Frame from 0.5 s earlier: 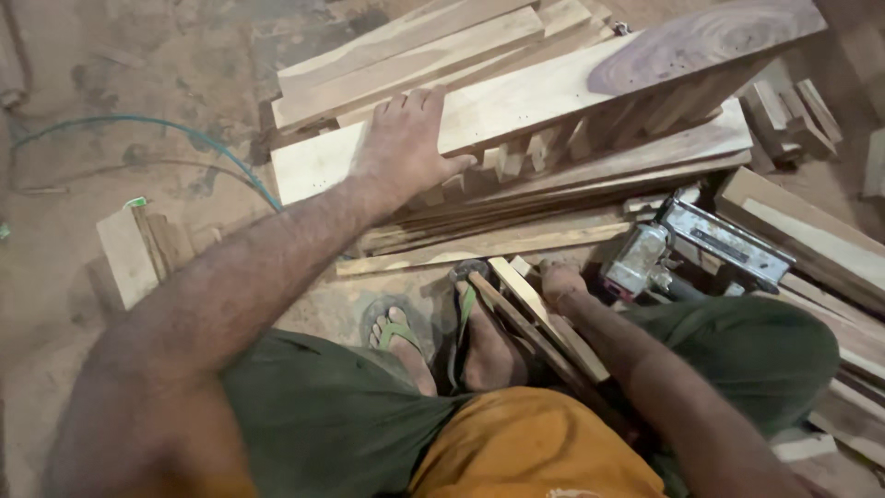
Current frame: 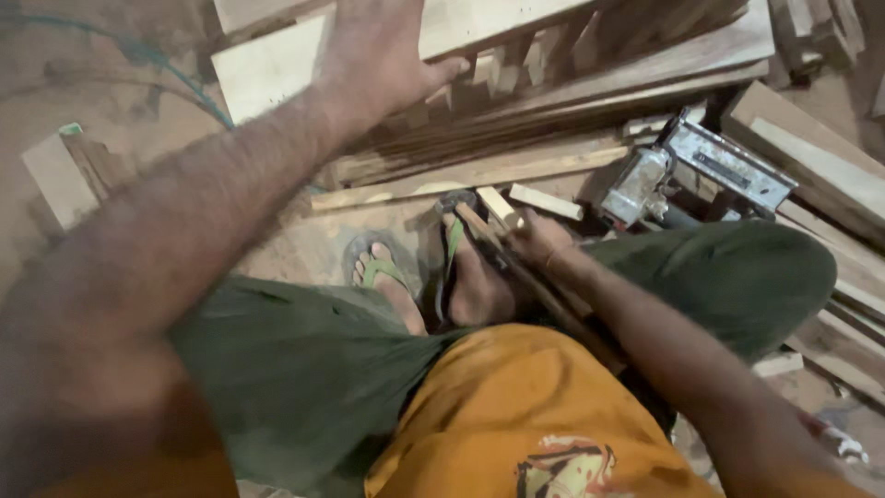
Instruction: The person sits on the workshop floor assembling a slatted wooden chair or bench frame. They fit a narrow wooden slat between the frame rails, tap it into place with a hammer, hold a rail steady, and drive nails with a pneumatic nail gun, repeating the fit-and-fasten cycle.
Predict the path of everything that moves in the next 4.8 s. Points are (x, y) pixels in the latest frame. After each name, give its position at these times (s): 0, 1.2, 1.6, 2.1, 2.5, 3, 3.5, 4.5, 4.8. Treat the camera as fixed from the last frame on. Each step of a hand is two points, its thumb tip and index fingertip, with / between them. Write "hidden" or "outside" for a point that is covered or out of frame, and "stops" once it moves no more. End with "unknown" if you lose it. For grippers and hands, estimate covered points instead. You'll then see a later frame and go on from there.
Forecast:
narrow pale wooden slat: (532, 256) (536, 195) (537, 194) (518, 207) (508, 203) (504, 200) (498, 214) (481, 203) (481, 203)
right hand: (502, 232)/(519, 218) (515, 159)/(519, 141) (515, 157)/(518, 138) (499, 174)/(509, 161) (494, 177)/(503, 163) (493, 176)/(503, 165) (484, 188)/(487, 174) (465, 168)/(469, 155) (465, 168)/(471, 156)

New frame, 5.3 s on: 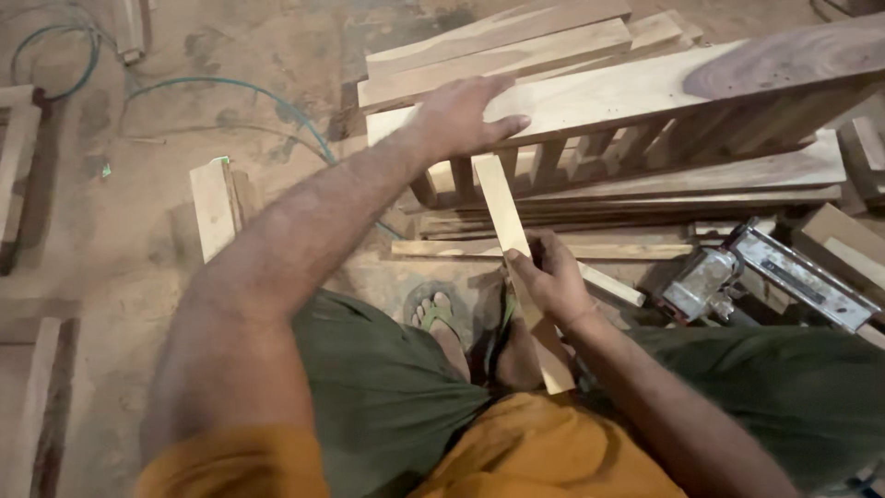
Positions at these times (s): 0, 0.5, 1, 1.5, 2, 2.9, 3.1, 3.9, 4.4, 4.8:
narrow pale wooden slat: (524, 274) (516, 273) (512, 276) (472, 282) (466, 281) (570, 324) (557, 333) (511, 315) stops
left hand: (526, 123)/(508, 76) (526, 127)/(510, 78) (526, 130)/(510, 84) (509, 132)/(493, 83) (497, 136)/(482, 88) (498, 160)/(486, 91) (514, 156)/(503, 91) (545, 154)/(517, 90) (538, 157)/(521, 97) (537, 159)/(520, 96)
right hand: (513, 255)/(517, 241) (508, 247)/(516, 243) (503, 242)/(513, 240) (468, 258)/(477, 257) (459, 244)/(468, 243) (554, 299)/(560, 291) (541, 306)/(547, 297) (551, 249)/(564, 240) (526, 138)/(533, 130) (519, 134)/(533, 123)

